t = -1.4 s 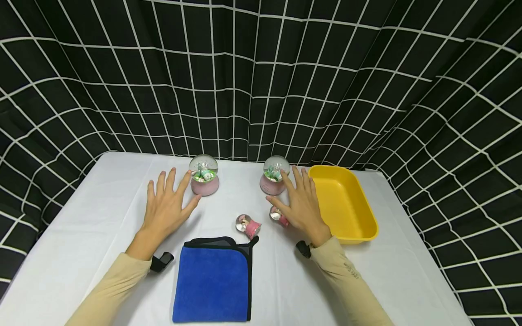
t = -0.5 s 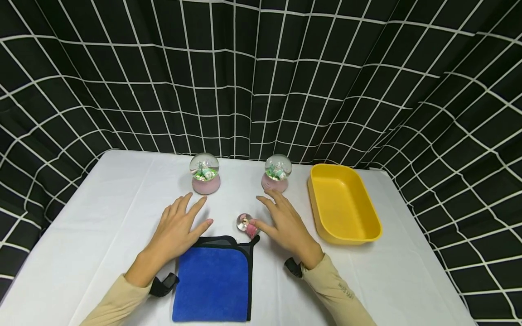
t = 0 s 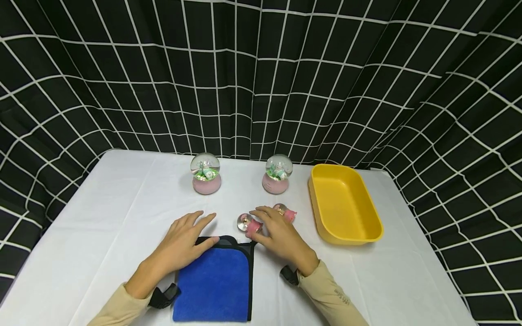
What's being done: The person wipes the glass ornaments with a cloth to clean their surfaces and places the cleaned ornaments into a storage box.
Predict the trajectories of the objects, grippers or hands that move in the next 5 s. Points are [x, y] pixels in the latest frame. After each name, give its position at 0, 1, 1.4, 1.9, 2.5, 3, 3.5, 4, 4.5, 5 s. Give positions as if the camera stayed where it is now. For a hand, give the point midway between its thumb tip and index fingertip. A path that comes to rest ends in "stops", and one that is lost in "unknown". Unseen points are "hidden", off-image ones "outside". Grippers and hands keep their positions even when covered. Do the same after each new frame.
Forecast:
blue cloth with black trim: [214, 280] [215, 283] [214, 279] [213, 254] [213, 228] [219, 220] [221, 228] [221, 228] [228, 221] [227, 230]
small snow globe with bright pink base: [249, 225] [249, 225] [248, 224] [257, 216] [261, 214] [250, 221] [245, 228] [244, 230] [253, 223] [249, 228]
left hand: [221, 227] [227, 257] [222, 252] [211, 233] [210, 213] [217, 205] [226, 210] [225, 208] [222, 214] [232, 214]
right hand: [254, 224] [257, 229] [256, 226] [264, 218] [269, 216] [261, 223] [255, 229] [254, 231] [261, 224] [257, 230]

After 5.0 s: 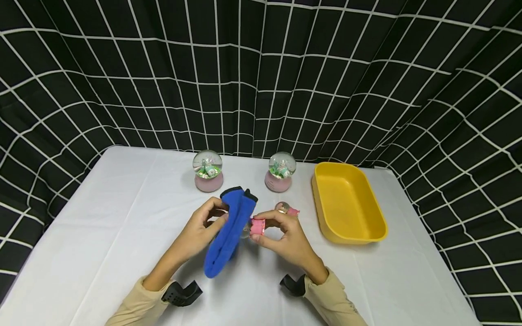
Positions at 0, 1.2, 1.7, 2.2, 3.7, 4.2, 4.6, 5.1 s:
left hand: [234, 213] [237, 225] [238, 222] [236, 224] [237, 223] [243, 220] [245, 225] [237, 217]

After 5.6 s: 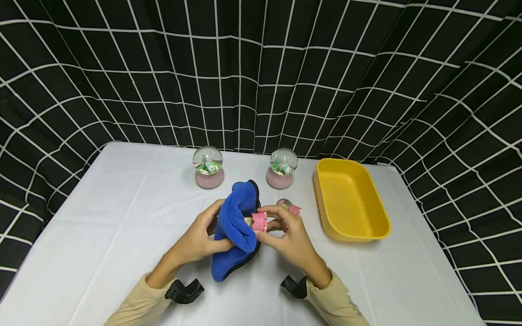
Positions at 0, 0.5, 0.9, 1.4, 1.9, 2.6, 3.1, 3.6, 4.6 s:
right hand: [262, 223] [260, 219] [262, 220] [261, 226] [260, 230] [258, 234] [258, 235] [261, 221] [260, 233]

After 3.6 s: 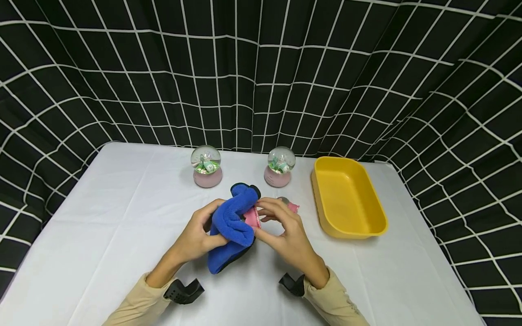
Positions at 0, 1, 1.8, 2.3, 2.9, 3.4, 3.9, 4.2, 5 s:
blue cloth with black trim: [231, 227] [231, 232] [231, 236] [229, 228] [232, 222] [233, 227] [239, 234] [239, 234] [231, 222]
small snow globe with bright pink base: [248, 219] [250, 228] [249, 226] [253, 219] [251, 214] [257, 215] [258, 212] [254, 212] [261, 208]
left hand: [240, 222] [241, 217] [242, 222] [237, 219] [237, 216] [235, 219] [246, 223] [246, 219] [234, 205]
right hand: [258, 219] [257, 231] [259, 228] [263, 221] [262, 217] [266, 213] [264, 212] [260, 208] [266, 211]

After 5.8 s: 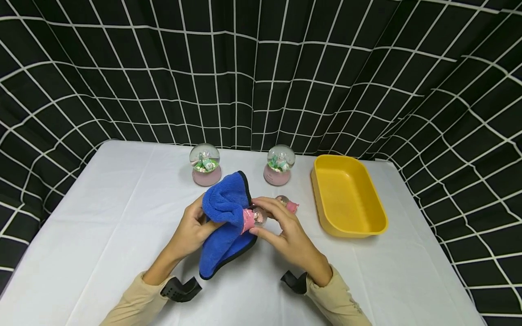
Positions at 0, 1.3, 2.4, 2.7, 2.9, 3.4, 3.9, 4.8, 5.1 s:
blue cloth with black trim: [227, 224] [228, 223] [229, 236] [233, 231] stops
small snow globe with bright pink base: [253, 218] [256, 219] [253, 229] [256, 223] stops
left hand: [233, 205] [233, 206] [238, 214] [244, 219] [244, 223] [238, 213] [240, 222] [238, 220] [241, 215]
right hand: [256, 217] [262, 221] [255, 232] [258, 226] [258, 228] [255, 231] [259, 224] stops

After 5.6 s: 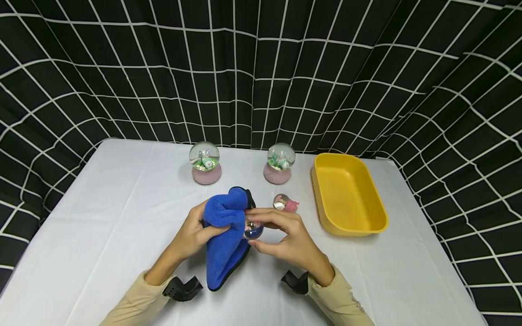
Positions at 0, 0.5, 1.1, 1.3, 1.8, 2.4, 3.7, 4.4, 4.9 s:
small snow globe with bright pink base: [251, 227] [253, 222] [254, 221] [251, 223] [250, 231] [262, 218] [333, 202] [339, 209] [338, 211]
left hand: [236, 213] [241, 217] [239, 223] [236, 217] [237, 219] [226, 205] [224, 223] stops
right hand: [255, 232] [258, 227] [258, 223] [257, 227] [257, 236] [274, 223] [339, 202] [347, 208] [341, 210]

